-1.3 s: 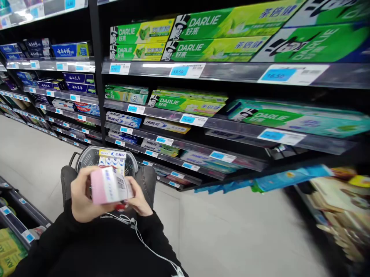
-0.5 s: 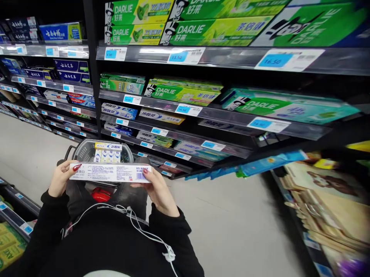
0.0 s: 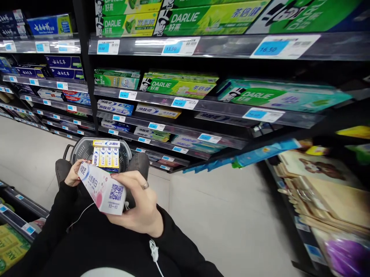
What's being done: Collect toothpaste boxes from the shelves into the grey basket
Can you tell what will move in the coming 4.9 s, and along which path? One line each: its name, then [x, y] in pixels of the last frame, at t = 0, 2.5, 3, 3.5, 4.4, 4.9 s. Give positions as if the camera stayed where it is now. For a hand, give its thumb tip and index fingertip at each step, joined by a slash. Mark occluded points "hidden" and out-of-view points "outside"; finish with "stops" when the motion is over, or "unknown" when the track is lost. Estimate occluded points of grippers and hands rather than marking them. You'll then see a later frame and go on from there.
white and pink toothpaste box: [99, 187] [107, 149] stops
white and pink toothpaste box: hidden hidden hidden hidden [129, 168] [119, 169]
left hand: [81, 179]/[84, 162] [88, 156]/[87, 156] [86, 166]/[86, 168] [88, 169]/[88, 170] [131, 185]/[137, 159] [127, 174]/[116, 154]
right hand: [105, 203]/[111, 176] [199, 130]/[206, 127] [224, 112]/[231, 107] unknown

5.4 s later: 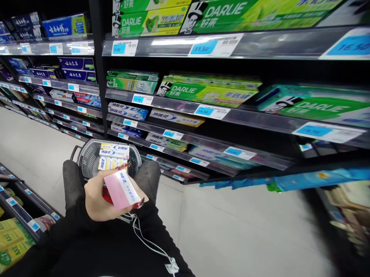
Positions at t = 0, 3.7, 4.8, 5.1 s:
white and pink toothpaste box: [122, 189] [114, 159] stops
white and pink toothpaste box: hidden hidden [257, 155] [178, 186]

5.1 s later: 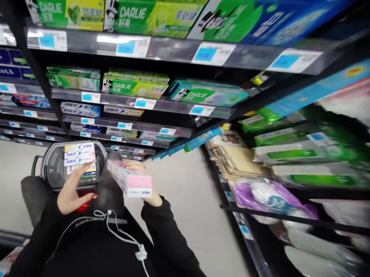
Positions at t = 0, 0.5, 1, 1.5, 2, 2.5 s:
white and pink toothpaste box: [129, 178] [90, 235] [63, 219] [73, 197] [79, 181] [81, 172]
left hand: [93, 192]/[91, 168] outside/[99, 229] [9, 259]/[10, 202] [31, 205]/[33, 193] [58, 193]/[54, 179] [70, 180]/[67, 171]
right hand: [123, 179]/[122, 169] [85, 247]/[72, 219] [110, 241]/[96, 202] [105, 190]/[104, 181] [98, 185]/[100, 171] [98, 172]/[95, 169]

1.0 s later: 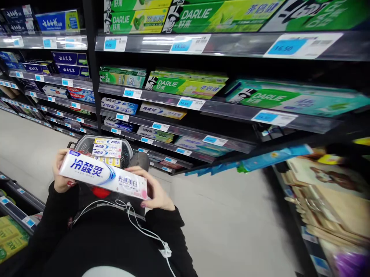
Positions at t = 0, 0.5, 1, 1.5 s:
white and pink toothpaste box: [104, 175] [110, 166] [109, 163] [107, 161]
left hand: [72, 181]/[70, 151] [79, 161]/[77, 156] [90, 168]/[88, 157] [96, 166]/[95, 157]
right hand: [141, 204]/[130, 175] [141, 165]/[138, 162] [127, 171]/[130, 160] [124, 166]/[121, 162]

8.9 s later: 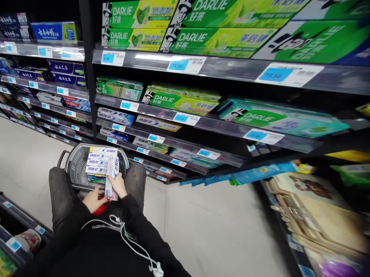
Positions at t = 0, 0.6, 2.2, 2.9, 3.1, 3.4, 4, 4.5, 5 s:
white and pink toothpaste box: [112, 177] [115, 155] [114, 159] stops
white and pink toothpaste box: hidden hidden [224, 130] [138, 183] [131, 185] [125, 184] [95, 179] [104, 170] [108, 172]
left hand: [105, 198]/[101, 187] [72, 186]/[65, 180] [74, 184]/[66, 178] [102, 183]/[101, 159] [93, 186]/[90, 166] [75, 198]/[97, 178] [96, 187]/[96, 172] [76, 180]/[69, 161] [76, 183]/[70, 166]
right hand: [109, 175]/[113, 174] [111, 161]/[118, 159] [216, 124]/[209, 124] [163, 193]/[170, 183] [158, 191]/[161, 179] [156, 182]/[148, 162] [106, 172]/[96, 161] [121, 179]/[125, 164] [127, 178]/[131, 162]

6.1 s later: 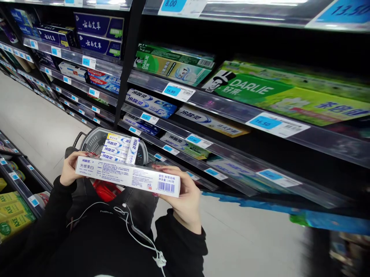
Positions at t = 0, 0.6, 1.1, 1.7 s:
white and pink toothpaste box: [128, 176] [127, 176] [126, 171] [122, 169]
left hand: [89, 175]/[84, 156] [89, 175]/[84, 157] [90, 173]/[88, 155] [90, 155]/[93, 155]
right hand: [150, 188]/[161, 171] [149, 188]/[159, 171] [153, 183]/[156, 166] [147, 175]/[147, 163]

